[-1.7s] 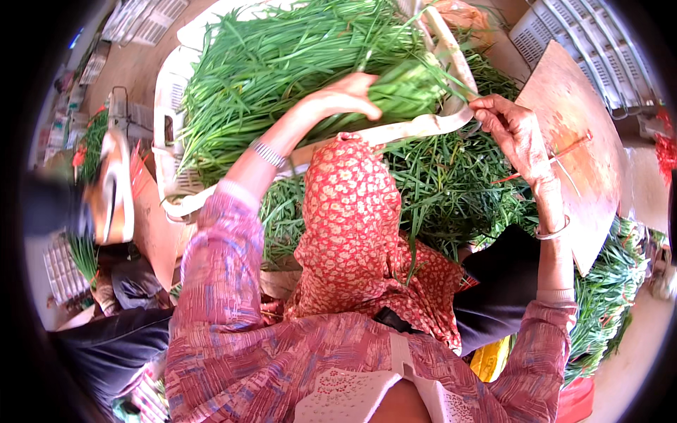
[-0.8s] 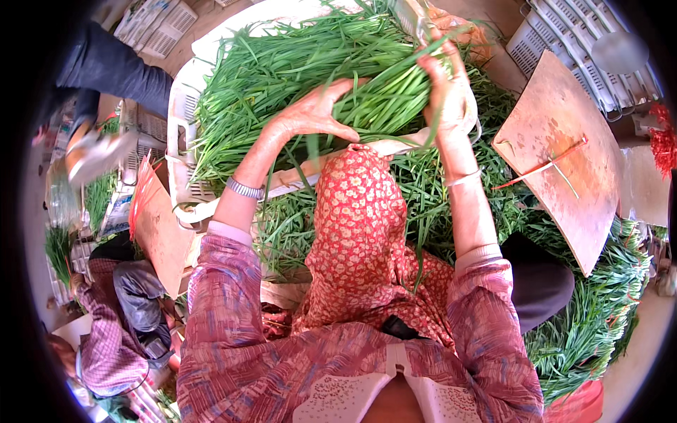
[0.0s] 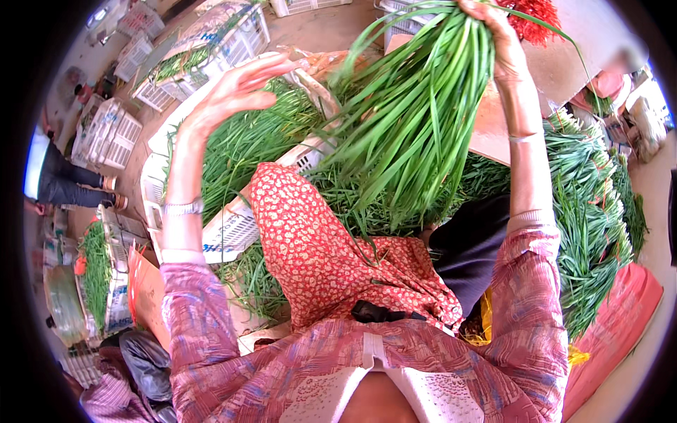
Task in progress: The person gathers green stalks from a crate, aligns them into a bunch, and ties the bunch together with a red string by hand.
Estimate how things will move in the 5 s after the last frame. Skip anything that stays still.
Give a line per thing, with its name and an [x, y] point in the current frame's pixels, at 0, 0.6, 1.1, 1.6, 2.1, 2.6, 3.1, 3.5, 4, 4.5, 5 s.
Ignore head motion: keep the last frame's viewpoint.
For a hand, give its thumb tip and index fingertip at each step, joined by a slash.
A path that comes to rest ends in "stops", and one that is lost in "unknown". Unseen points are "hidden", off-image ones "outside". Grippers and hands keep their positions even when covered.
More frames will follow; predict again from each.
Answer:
bunch of green stalks: [428, 100] [385, 149] [396, 131] [351, 92] [282, 161] [274, 173] [279, 172] [285, 173] [286, 183] [286, 193] [282, 194]
left hand: [273, 99]/[287, 56] [378, 184]/[402, 166] [405, 168]/[390, 122] [329, 143]/[340, 76] [269, 190]/[269, 137] [259, 204]/[259, 155] [262, 202]/[259, 158] [259, 209]/[266, 161] [253, 211]/[270, 163] [255, 206]/[284, 169] [256, 208]/[283, 168]
right hand: [470, 6]/outside [402, 23]/[377, 16] [406, 81]/[413, 68] [466, 22]/[455, 16] [469, 81]/[459, 92] [316, 163]/[341, 163] [362, 149]/[367, 151] [422, 155]/[430, 154] [374, 158]/[370, 144] [387, 171]/[380, 164] [338, 161]/[331, 149]

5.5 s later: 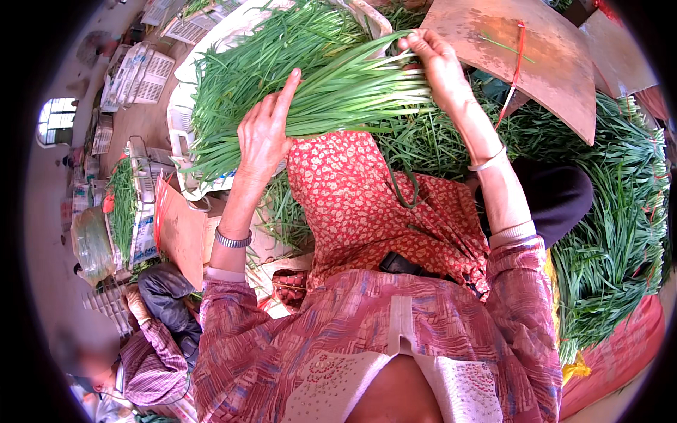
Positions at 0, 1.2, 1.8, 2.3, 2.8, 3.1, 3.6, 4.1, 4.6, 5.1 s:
bunch of green stalks: [315, 106] [296, 98] [298, 106] [307, 104] [313, 109] [315, 114] [296, 117] [291, 117] [278, 115] [379, 17]
left hand: [279, 127]/[297, 72] [292, 149]/[301, 116] [278, 172]/[299, 146] [283, 174]/[307, 159] [298, 168]/[304, 129] [302, 173]/[309, 129] [284, 175]/[298, 148] [278, 174]/[297, 167] [267, 175]/[292, 160] [365, 77]/[390, 63]
right hand: [406, 38]/[400, 43] [364, 18]/[348, 0] [486, 17]/[487, 18] outside [403, 8]/[425, 0] [406, 35]/[425, 31] [472, 16]/[480, 15] [349, 62]/[355, 60] [457, 47]/[460, 36] outside

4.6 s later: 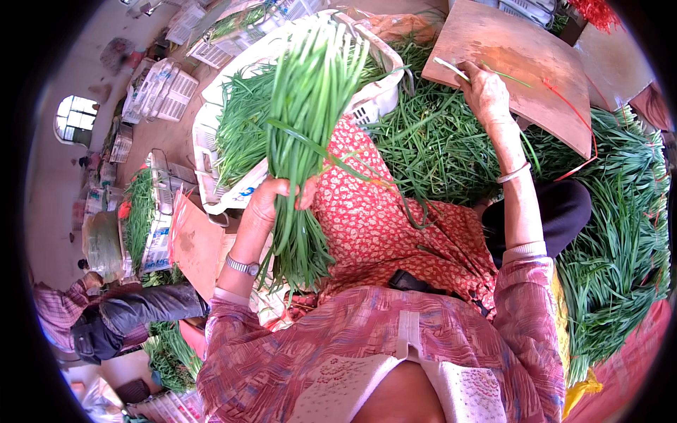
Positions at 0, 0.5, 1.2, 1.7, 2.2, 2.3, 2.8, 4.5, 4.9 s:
bunch of green stalks: [300, 137] [390, 51] [445, 49] [476, 68] [427, 61] [422, 65] [388, 10] hidden [615, 78]
left hand: [288, 190]/[311, 180] [377, 104]/[398, 93] [464, 94]/[462, 73] [470, 138]/[467, 93] outside outside outside unknown
right hand: [458, 77]/[460, 67] outside/[422, 15] [479, 18]/[467, 21] [478, 53]/[459, 37] [405, 84]/[431, 32] [401, 90]/[427, 33] [417, 83]/[422, 66] unknown

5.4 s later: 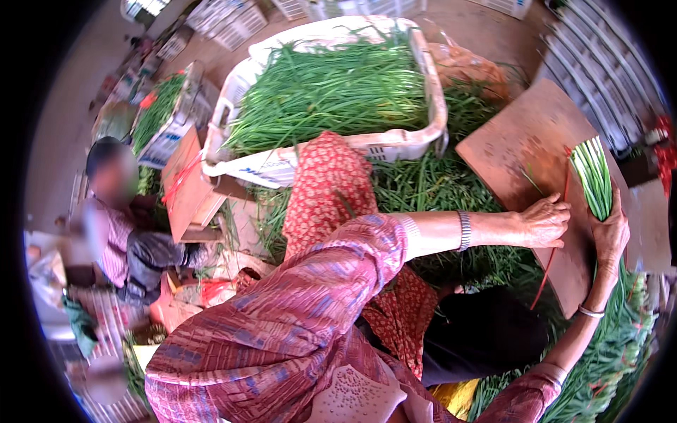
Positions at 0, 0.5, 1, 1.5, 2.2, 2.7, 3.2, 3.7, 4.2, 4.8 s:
bunch of green stalks: [598, 190] [570, 173] [578, 187] stops
left hand: [555, 247]/[554, 227] [325, 137]/[328, 129] [360, 122]/[361, 104] [219, 148]/[211, 140] [208, 153]/[201, 152] [211, 151]/[205, 150] [212, 152]/[206, 151] stops
right hand: [591, 205]/[609, 175] [551, 158]/[567, 116] [411, 120]/[413, 108] [365, 95]/[365, 88] [220, 127]/[222, 122] [245, 145]/[247, 128] [263, 166]/[255, 144] [254, 159]/[255, 137] [242, 144]/[247, 130] [248, 176]/[247, 149]

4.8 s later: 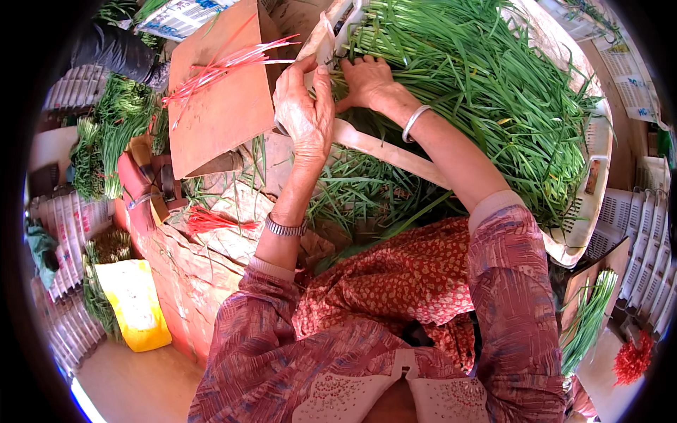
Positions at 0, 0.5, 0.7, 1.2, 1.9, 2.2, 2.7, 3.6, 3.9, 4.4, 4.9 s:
bunch of green stalks: hidden [406, 102] [402, 97] [423, 74] [437, 69] [446, 85] [636, 181] [597, 381] [550, 344] [523, 299] [558, 297]
left hand: [324, 68]/[312, 61] [320, 72]/[310, 63] [321, 71]/[313, 62] [317, 64]/[299, 52] [450, 99]/[439, 67] [449, 125]/[444, 76] [415, 133]/[411, 100] [593, 404]/[637, 327] [569, 352]/[583, 328] [538, 265]/[547, 258] [547, 316]/[553, 292]
right hand: [336, 111]/[346, 68] [339, 105]/[345, 74] [342, 96]/[345, 79] [397, 44]/[397, 12] [414, 65]/[446, 1] [413, 70]/[412, 24] unknown

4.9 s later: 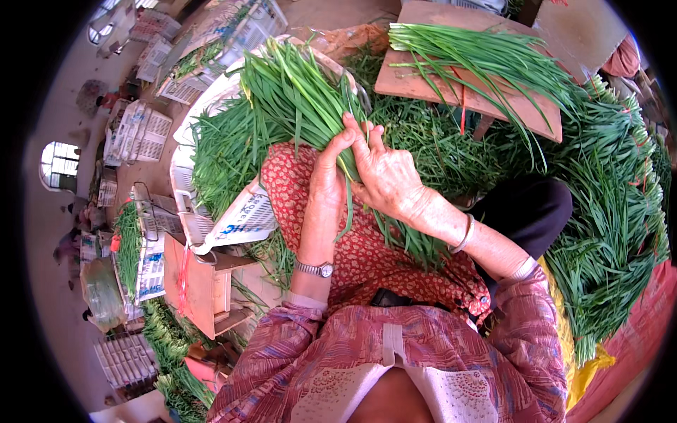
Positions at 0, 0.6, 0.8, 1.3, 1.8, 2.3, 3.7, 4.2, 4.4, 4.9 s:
bunch of green stalks: [323, 122] [255, 95] [260, 100] [244, 119] [269, 116] [272, 118] [282, 151] [288, 156] [291, 159] [299, 160]
left hand: [349, 131]/[358, 118] [255, 153]/[264, 130] [260, 163]/[269, 137] [253, 172]/[252, 148] [253, 161]/[242, 125] [264, 160]/[253, 120] [243, 174]/[260, 130] [245, 179]/[266, 134] [248, 179]/[270, 135] [252, 177]/[277, 136]
right hand: [358, 178]/[358, 112] [370, 35]/[372, 15] [334, 41]/[344, 16] [414, 44]/[422, 35] [394, 37]/[398, 32] [316, 87]/[306, 77] [435, 129]/[444, 126] [329, 125]/[363, 100] [338, 125]/[362, 116] [351, 109]/[360, 119]

